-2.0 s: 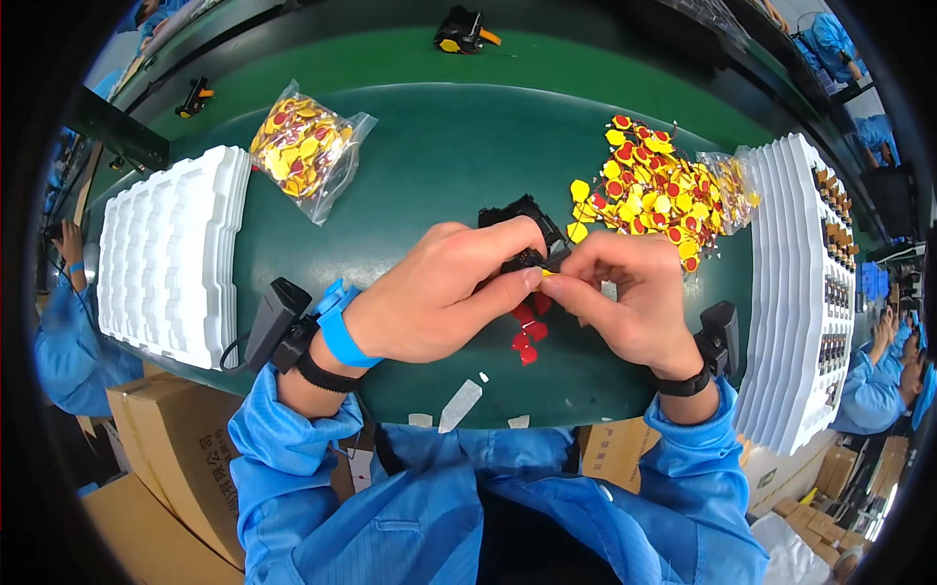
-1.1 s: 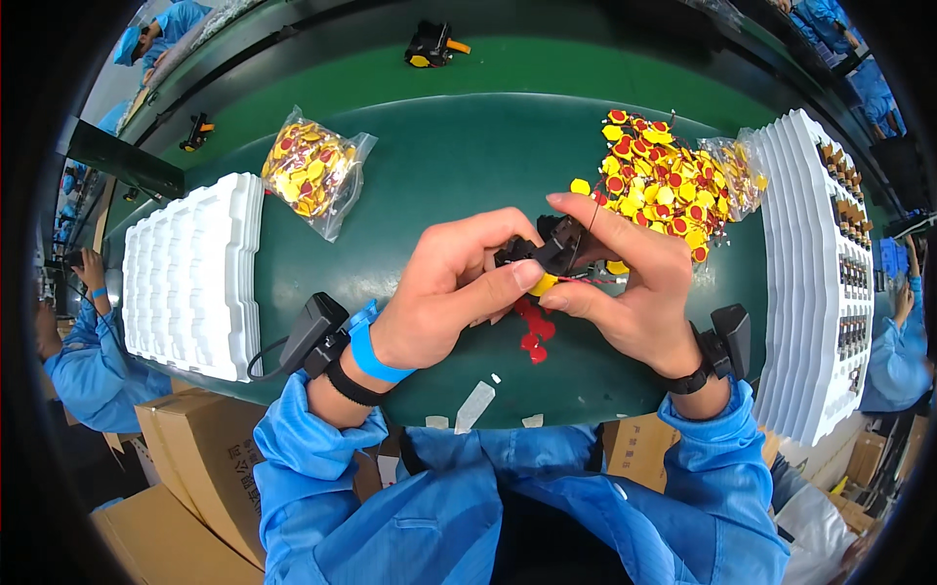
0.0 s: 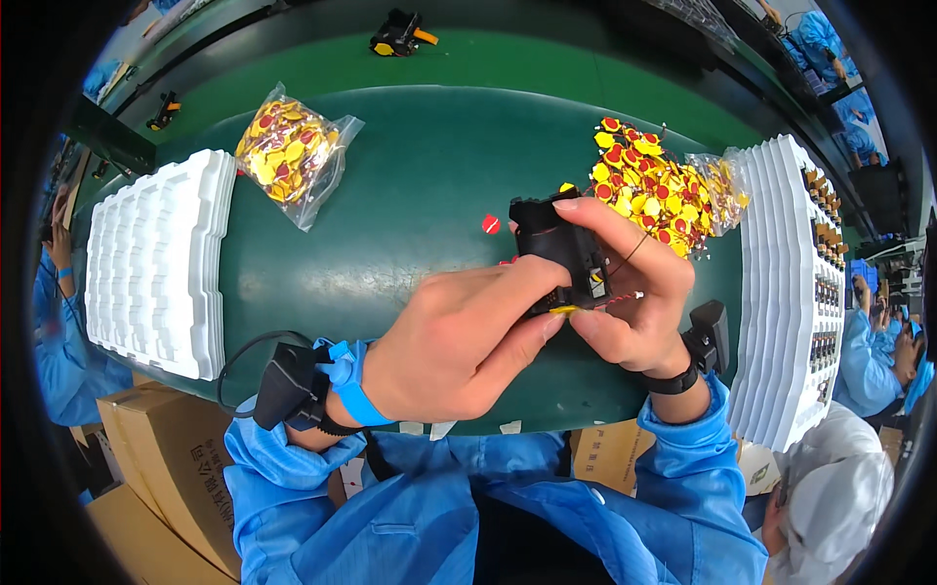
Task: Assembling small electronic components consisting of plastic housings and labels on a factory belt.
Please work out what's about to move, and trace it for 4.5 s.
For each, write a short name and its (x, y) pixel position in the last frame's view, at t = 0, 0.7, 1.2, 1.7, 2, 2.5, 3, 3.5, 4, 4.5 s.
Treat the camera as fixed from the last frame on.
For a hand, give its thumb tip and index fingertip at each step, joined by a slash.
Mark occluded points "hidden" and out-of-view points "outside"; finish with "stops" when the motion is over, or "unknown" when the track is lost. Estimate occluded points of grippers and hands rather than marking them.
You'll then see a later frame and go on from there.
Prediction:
black plastic housing: (556, 253) (526, 220) (541, 240) (540, 248) (532, 246) (539, 242) (543, 251) (538, 244) (555, 239) (452, 196)
yellow wired disc: (562, 309) (551, 264) (539, 277) (543, 289) (554, 293) (545, 288) (548, 303) (541, 271) (550, 276) hidden
left hand: (542, 323)/(560, 288) (526, 269)/(526, 251) (532, 246)/(521, 277) (531, 253)/(527, 285) (524, 248)/(522, 279) (534, 258)/(530, 286) (536, 294)/(538, 283) (527, 264)/(531, 264) (520, 243)/(535, 254) (466, 211)/(468, 203)
right hand: (574, 313)/(563, 203) (546, 280)/(561, 277) (549, 283)/(564, 282) (554, 298)/(569, 285) (561, 299)/(576, 294) (558, 290)/(566, 290) (554, 287)/(564, 210) (538, 281)/(553, 197) (544, 284)/(575, 189) (563, 307)/(591, 235)

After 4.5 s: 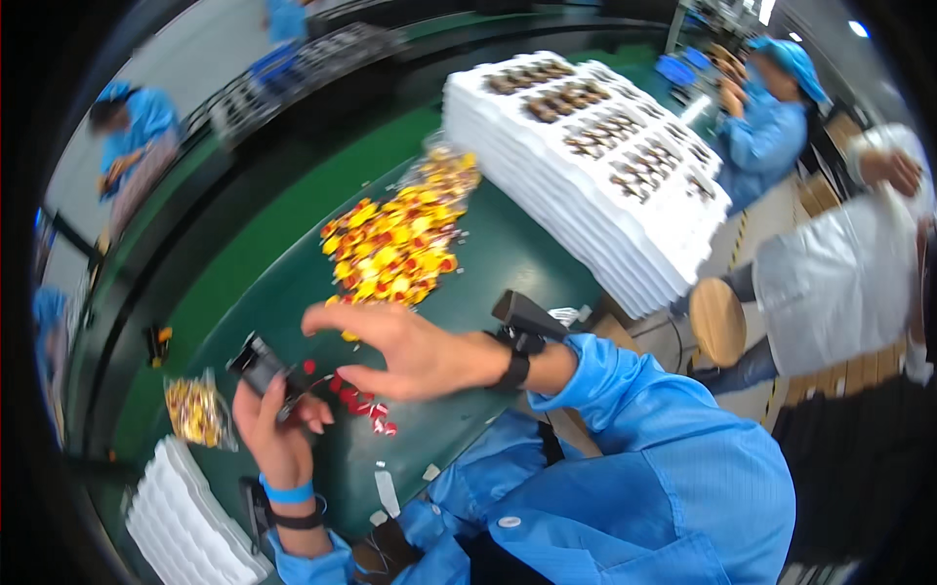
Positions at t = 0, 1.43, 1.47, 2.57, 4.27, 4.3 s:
black plastic housing: (265, 371) (268, 386) (268, 387) (266, 383) (189, 281) (189, 281)
small metal module with orange ribbon cable: (700, 187) (712, 165) (710, 168) (265, 353) (191, 278) (191, 278)
left hand: (275, 374)/(279, 366) (273, 374)/(277, 361) (274, 376)/(276, 362) (295, 362)/(295, 369) (267, 356)/(263, 367) (267, 357)/(262, 369)
right hand: (353, 382)/(319, 336) (710, 167)/(721, 175) (703, 165)/(714, 174) (306, 352)/(325, 351) (284, 178)/(299, 175) (286, 181)/(300, 176)

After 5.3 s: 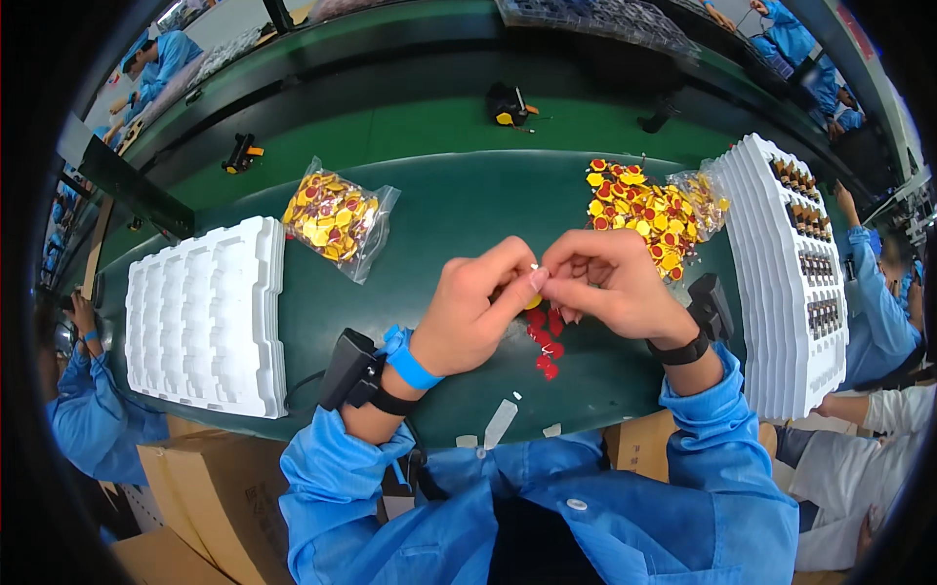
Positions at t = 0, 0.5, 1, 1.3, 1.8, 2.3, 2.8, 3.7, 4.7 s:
yellow wired disc: (533, 298) (541, 274) (546, 271) (544, 268) (619, 193) (635, 187) (650, 177) (543, 290) (555, 281)
black plastic housing: (656, 116) (656, 116) (656, 116) (656, 116) (656, 116) (656, 116) (613, 112) (541, 264) (564, 252)
left hand: (539, 278)/(529, 279) (542, 276)/(536, 296) (539, 281)/(537, 298) (536, 284)/(535, 289) (508, 295)/(497, 286) (571, 162)/(536, 166) (608, 127)/(588, 120) (535, 308)/(535, 285) (550, 270)/(547, 272)
right hand: (547, 293)/(549, 289) (568, 267)/(562, 272) (559, 264)/(553, 288) (560, 257)/(556, 282) (632, 189)/(627, 208) (649, 190)/(645, 204) (640, 182)/(639, 193) (556, 289)/(568, 292) (561, 282)/(561, 226)

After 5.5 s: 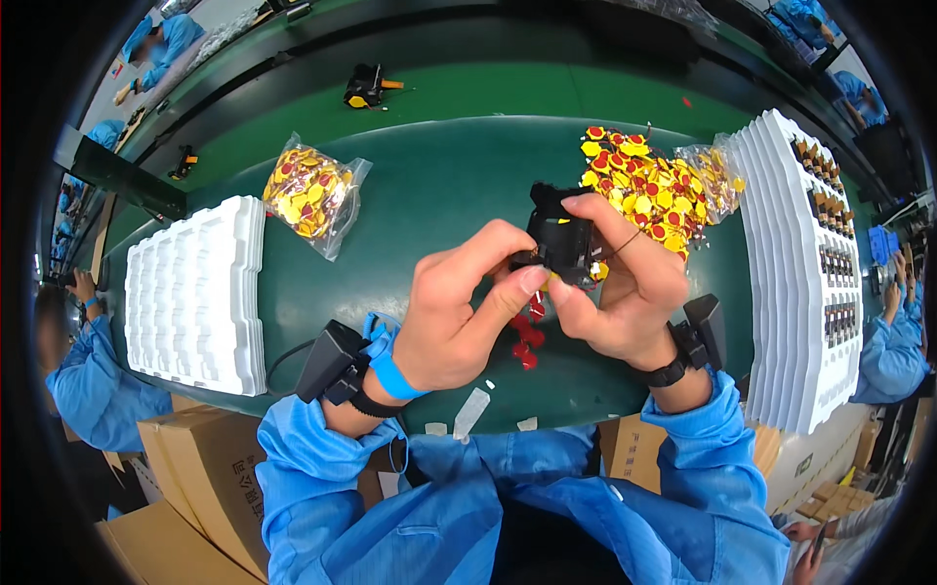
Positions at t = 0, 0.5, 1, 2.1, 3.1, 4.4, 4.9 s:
black plastic housing: (559, 234) (540, 256) (515, 246) (542, 279) (476, 242) (500, 253) (554, 87)
small metal module with orange ribbon cable: hidden hidden hidden (860, 332) (519, 229) (528, 232) (579, 80)
left hand: (537, 273)/(529, 260) (505, 250)/(518, 214) (496, 233)/(494, 229) (522, 259)/(524, 251) (507, 233)/(494, 233) (518, 249)/(500, 251) (509, 221)/(499, 216)
right hand: (549, 278)/(571, 196) (544, 307)/(536, 233) (859, 343)/(861, 333) (852, 311)/(858, 319) (538, 255)/(562, 263) (526, 253)/(551, 267) (581, 99)/(597, 117)

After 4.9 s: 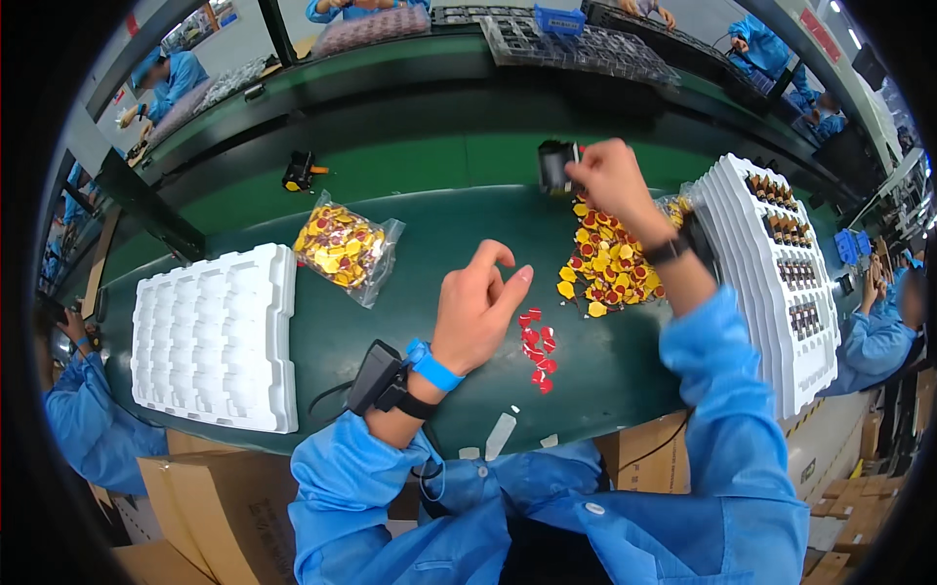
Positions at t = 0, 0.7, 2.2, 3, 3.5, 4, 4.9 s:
black plastic housing: (555, 167) (486, 150) stops
small metal module with orange ribbon cable: (574, 161) (500, 149) stops
yellow wired disc: hidden hidden (552, 290) (543, 296) (549, 301) (550, 301) (577, 268)
left hand: (522, 273)/(512, 270) (500, 262)/(489, 272) (533, 308)/(528, 311) (535, 297)/(531, 301) (544, 310)/(542, 313) (546, 315)/(545, 312) (508, 348)/(504, 334)
right hand: (566, 170)/(579, 184) (597, 153)/(615, 165) (563, 297)/(576, 295) (560, 303)/(559, 293) (561, 297)/(558, 312) (562, 298)/(557, 314) (593, 266)/(589, 285)

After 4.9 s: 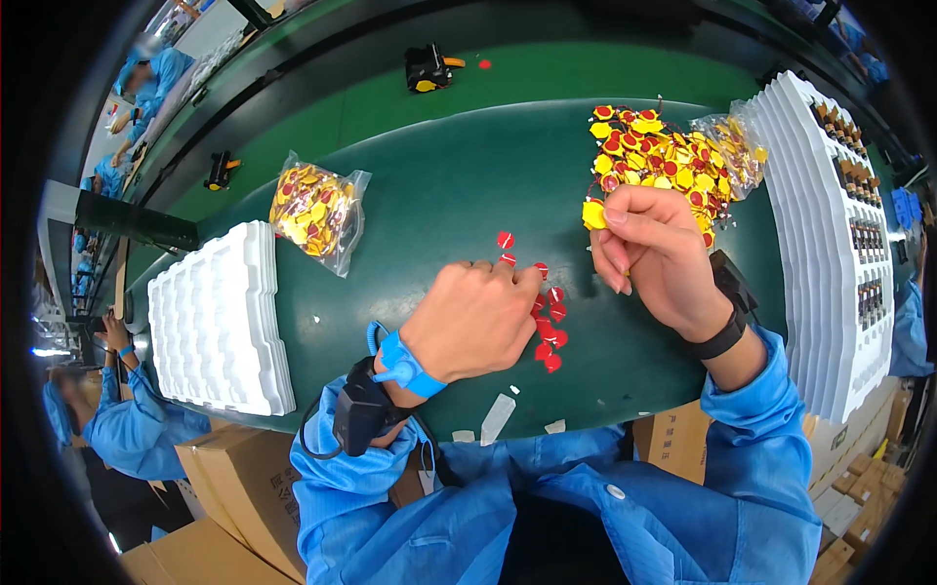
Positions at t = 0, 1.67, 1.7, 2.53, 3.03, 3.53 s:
left hand: (515, 309)/(509, 291) (514, 274)/(473, 284) stops

